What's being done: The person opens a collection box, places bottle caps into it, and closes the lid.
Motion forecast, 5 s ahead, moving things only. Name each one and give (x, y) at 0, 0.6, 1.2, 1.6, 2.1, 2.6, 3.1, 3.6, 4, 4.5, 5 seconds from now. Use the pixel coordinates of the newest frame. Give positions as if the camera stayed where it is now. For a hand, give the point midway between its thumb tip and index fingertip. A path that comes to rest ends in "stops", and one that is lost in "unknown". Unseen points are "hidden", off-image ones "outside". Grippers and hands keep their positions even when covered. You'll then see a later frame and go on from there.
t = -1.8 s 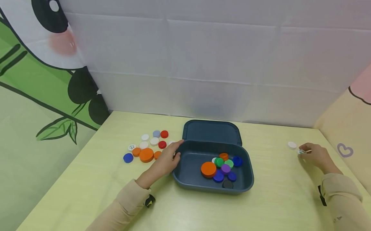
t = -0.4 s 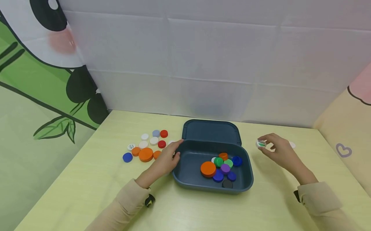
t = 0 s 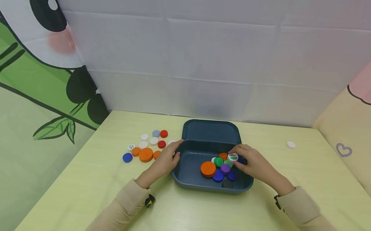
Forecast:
white bottle cap with green logo: (233, 157) (220, 175) (219, 181) (222, 174) stops
plain white bottle cap: (291, 144) (291, 144) (291, 144) (291, 144) (291, 144) (291, 144) (291, 141) (291, 139) (290, 137) (288, 138) (282, 133)
right hand: (226, 159) (214, 178) (212, 183) (214, 178) (230, 154) (255, 138) (276, 137) (282, 134) (282, 138) (280, 137) (273, 134)

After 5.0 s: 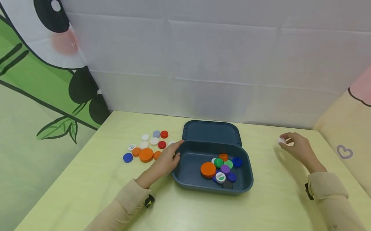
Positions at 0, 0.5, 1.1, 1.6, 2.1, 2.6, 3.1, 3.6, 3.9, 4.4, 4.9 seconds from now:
plain white bottle cap: (282, 141) (258, 144) (237, 162) (237, 169) stops
left hand: (177, 147) (177, 146) (177, 146) (177, 147) (177, 146) (177, 146) (177, 146) (177, 146) (177, 145) (166, 147) (163, 168)
right hand: (273, 140) (251, 145) (230, 163) (230, 172) (231, 172) (234, 158) (241, 153) stops

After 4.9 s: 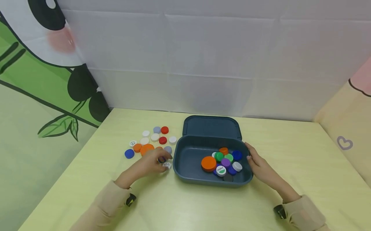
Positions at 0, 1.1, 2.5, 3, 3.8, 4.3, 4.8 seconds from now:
white bottle cap with dark print: (167, 165) (165, 161) (192, 159) (192, 162) stops
left hand: (164, 163) (162, 162) (190, 160) (189, 163) (181, 141) (165, 147) (162, 155)

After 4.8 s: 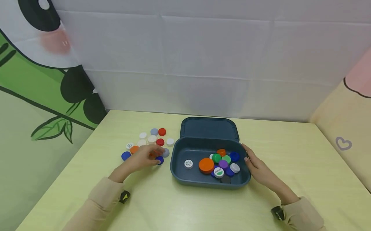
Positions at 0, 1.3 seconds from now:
dark blue bottle cap: (159, 160) (160, 152)

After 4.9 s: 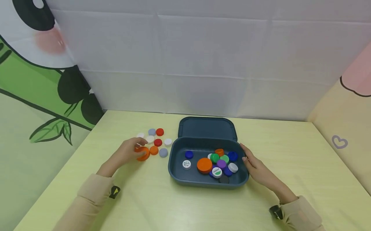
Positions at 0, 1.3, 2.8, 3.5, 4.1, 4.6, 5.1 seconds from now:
large orange bottle cap: (143, 153) (151, 142) (200, 145) (200, 146) (197, 151) stops
left hand: (142, 147) (151, 143) (198, 148) (198, 143) (169, 132) (164, 144) (164, 148)

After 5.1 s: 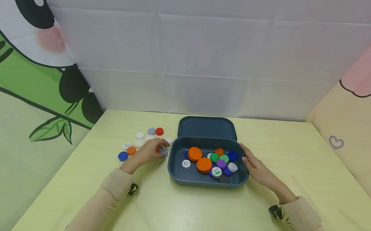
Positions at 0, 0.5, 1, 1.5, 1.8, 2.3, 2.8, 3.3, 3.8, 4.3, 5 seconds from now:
pale lavender bottle cap: (163, 152) (163, 151) (165, 143) (182, 150) (190, 162) (192, 171) stops
left hand: (162, 150) (161, 150) (162, 142) (180, 149) (189, 160) (192, 172) (191, 173) (191, 164) (172, 147) (155, 146) (153, 148)

